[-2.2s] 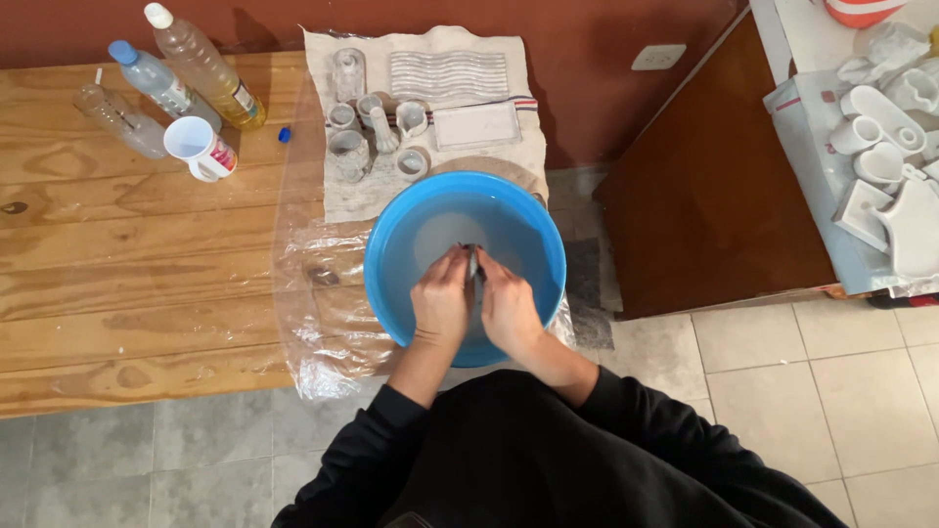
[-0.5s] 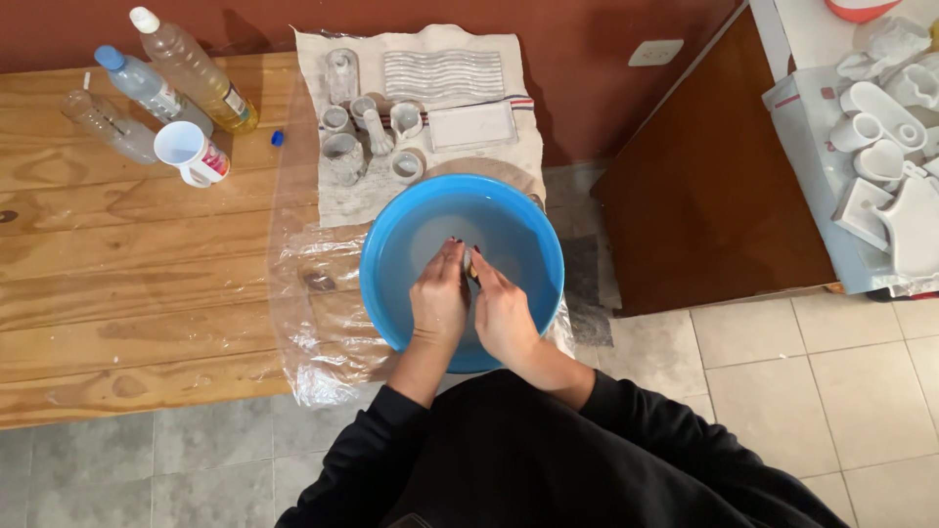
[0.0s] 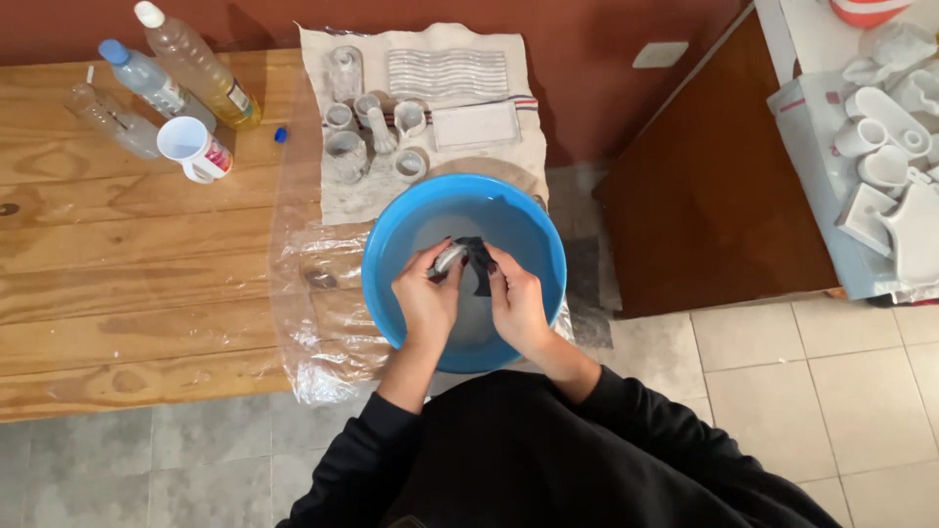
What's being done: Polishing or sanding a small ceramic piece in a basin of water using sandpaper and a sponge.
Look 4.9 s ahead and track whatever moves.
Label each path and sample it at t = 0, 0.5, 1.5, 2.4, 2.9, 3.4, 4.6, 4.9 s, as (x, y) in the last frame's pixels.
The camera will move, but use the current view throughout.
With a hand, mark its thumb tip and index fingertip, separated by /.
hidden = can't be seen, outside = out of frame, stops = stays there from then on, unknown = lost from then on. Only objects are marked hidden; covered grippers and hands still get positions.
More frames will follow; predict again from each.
small round white ceramic piece: (448, 260) (459, 265) (461, 264) (457, 269) (463, 268) (468, 274) stops
black sandpaper sheet: (478, 264) (481, 269) (482, 264) (468, 276) (496, 271) (492, 284) (486, 293) (478, 288)
left hand: (462, 257)/(450, 236) (466, 264)/(459, 247) (473, 269)/(464, 254) (470, 269)/(466, 249) (471, 266)/(464, 256) (462, 255)/(471, 265) (456, 258)/(465, 274) (456, 259)/(469, 274)
right hand: (494, 267)/(485, 244) (487, 264)/(478, 247) (490, 266)/(478, 244) (486, 278)/(468, 254) (503, 261)/(493, 241) (494, 272)/(480, 252) (496, 280)/(473, 257) (493, 285)/(472, 256)

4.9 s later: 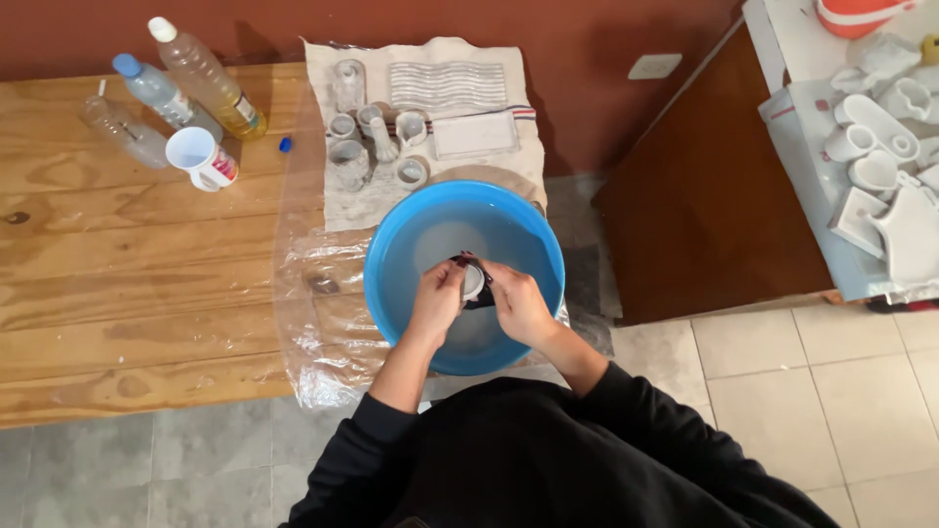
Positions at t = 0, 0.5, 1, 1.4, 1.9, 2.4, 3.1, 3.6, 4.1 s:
black sandpaper sheet: (481, 287) (484, 290) (493, 299) (491, 296) (490, 297) (488, 300) (500, 274) (496, 273) (486, 290)
left hand: (459, 260)/(472, 275) (456, 257)/(463, 276) (466, 266)/(473, 278) (466, 267)/(476, 273) (466, 266)/(472, 274) (462, 257)/(468, 272) (470, 256)/(468, 253) (461, 250)/(466, 266) (459, 251)/(462, 266)
right hand: (496, 284)/(475, 256) (501, 289)/(482, 261) (508, 292)/(485, 263) (503, 290)/(479, 264) (508, 291)/(488, 259) (506, 297)/(489, 266) (519, 271)/(505, 247) (506, 273)/(492, 241) (501, 289)/(483, 256)

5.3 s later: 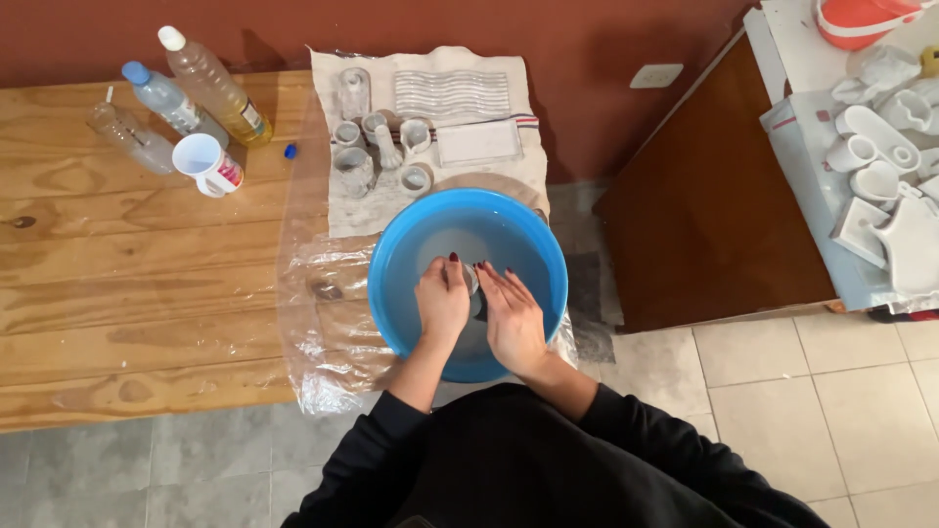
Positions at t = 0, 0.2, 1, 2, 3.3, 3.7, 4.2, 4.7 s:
black sandpaper sheet: (481, 301) (480, 302) (494, 283) (484, 297) (484, 299) (491, 289) (484, 300) (486, 300)
right hand: (495, 300)/(480, 269) (495, 302)/(479, 270) (509, 278)/(500, 258) (499, 303)/(485, 269) (495, 297)/(484, 272) (506, 287)/(497, 263) (496, 301)/(484, 272) (497, 301)/(483, 270)

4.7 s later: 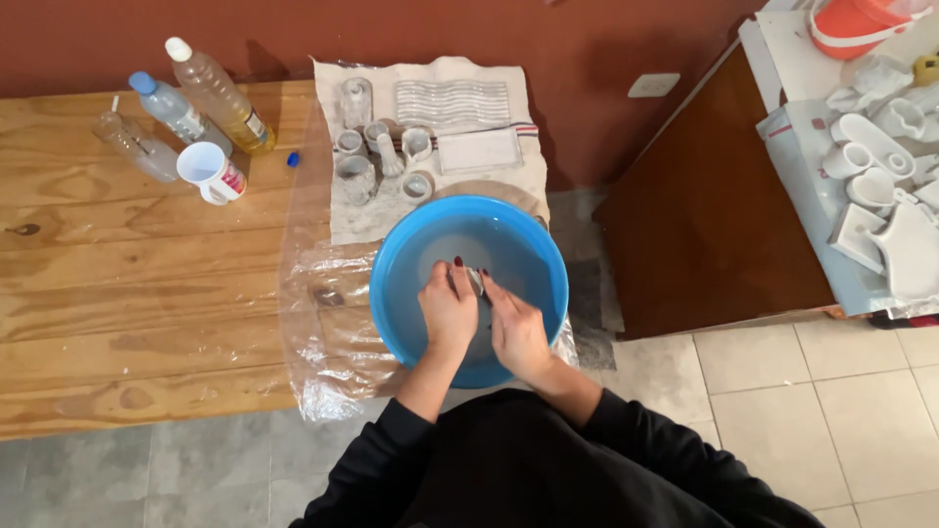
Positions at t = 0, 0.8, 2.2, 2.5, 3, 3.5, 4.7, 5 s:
black sandpaper sheet: (487, 305) (487, 299) (487, 293) (498, 291) (493, 291) (488, 288) (499, 274) (488, 279)
right hand: (498, 306)/(484, 275) (501, 300)/(487, 267) (506, 303)/(495, 270) (512, 281)/(511, 271) (490, 288)/(482, 273) (500, 300)/(486, 273) (525, 270)/(521, 249) (499, 289)/(491, 274)

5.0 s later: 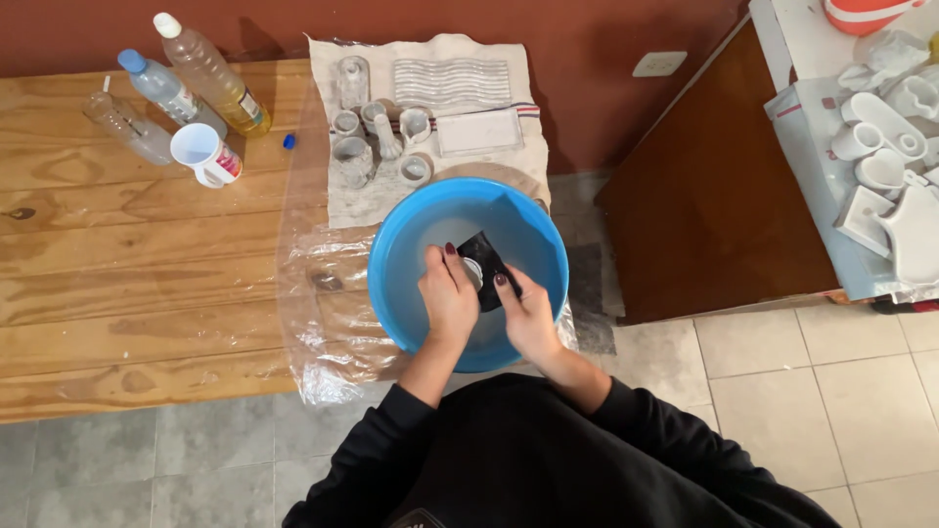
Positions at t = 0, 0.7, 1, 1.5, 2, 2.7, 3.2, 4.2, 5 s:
small round white ceramic piece: (469, 274) (475, 276) (455, 264) (460, 267) (463, 269) (475, 277) (476, 275) (461, 260) (457, 257)
black sandpaper sheet: (487, 268) (493, 253) (481, 277) (488, 277) (485, 250) (474, 258) (481, 265) (487, 277) (542, 258)
left hand: (452, 247)/(454, 260) (455, 250)/(457, 260) (438, 239)/(441, 251) (443, 242)/(447, 253) (441, 242)/(442, 252) (458, 249)/(460, 259) (454, 246)/(458, 258) (443, 240)/(444, 255) (469, 268)/(459, 241)
right hand: (499, 278)/(491, 263) (508, 261)/(498, 243) (492, 286)/(485, 271) (501, 283)/(495, 271) (502, 258)/(496, 245) (493, 271)/(485, 256) (494, 269)/(483, 253) (501, 289)/(496, 272) (559, 264)/(551, 255)

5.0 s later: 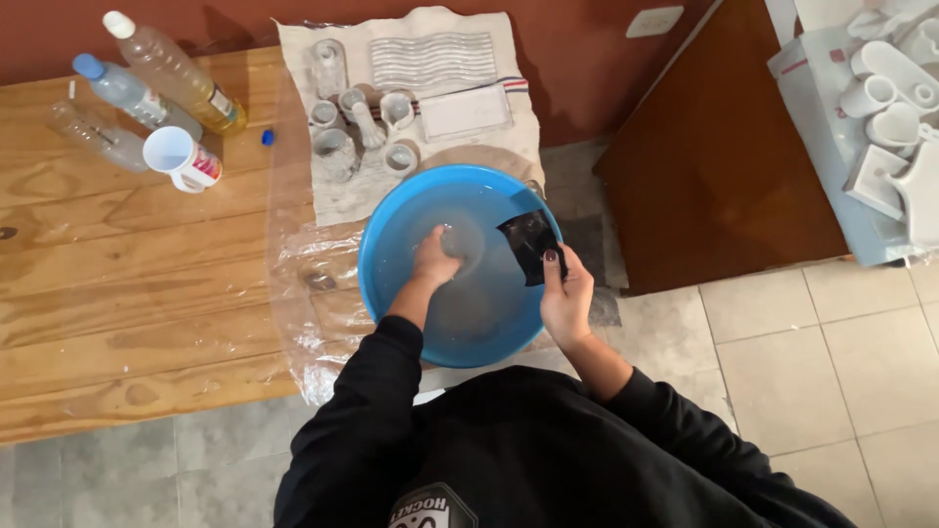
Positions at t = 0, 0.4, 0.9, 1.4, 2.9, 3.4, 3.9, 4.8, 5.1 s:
small round white ceramic piece: (449, 243) (438, 226) (446, 227) (456, 235) (483, 235) (472, 238) (473, 241) stops
black sandpaper sheet: (531, 246) (531, 248) (527, 246) (525, 244) (519, 234) (513, 231) (503, 235) (497, 245) (497, 242)
left hand: (461, 254)/(449, 226) (447, 224)/(444, 228) (458, 232)/(454, 218) (461, 236)/(469, 222) (491, 266)/(470, 207) (480, 255)/(464, 219) (478, 251)/(461, 216) (479, 248)/(466, 224) (482, 247)/(469, 228)
right hand: (550, 253)/(541, 243) (552, 252)/(545, 243) (548, 249)/(539, 242) (544, 244)/(534, 236) (498, 254)/(510, 237) (509, 247)/(510, 237) (511, 246)/(505, 232) stops

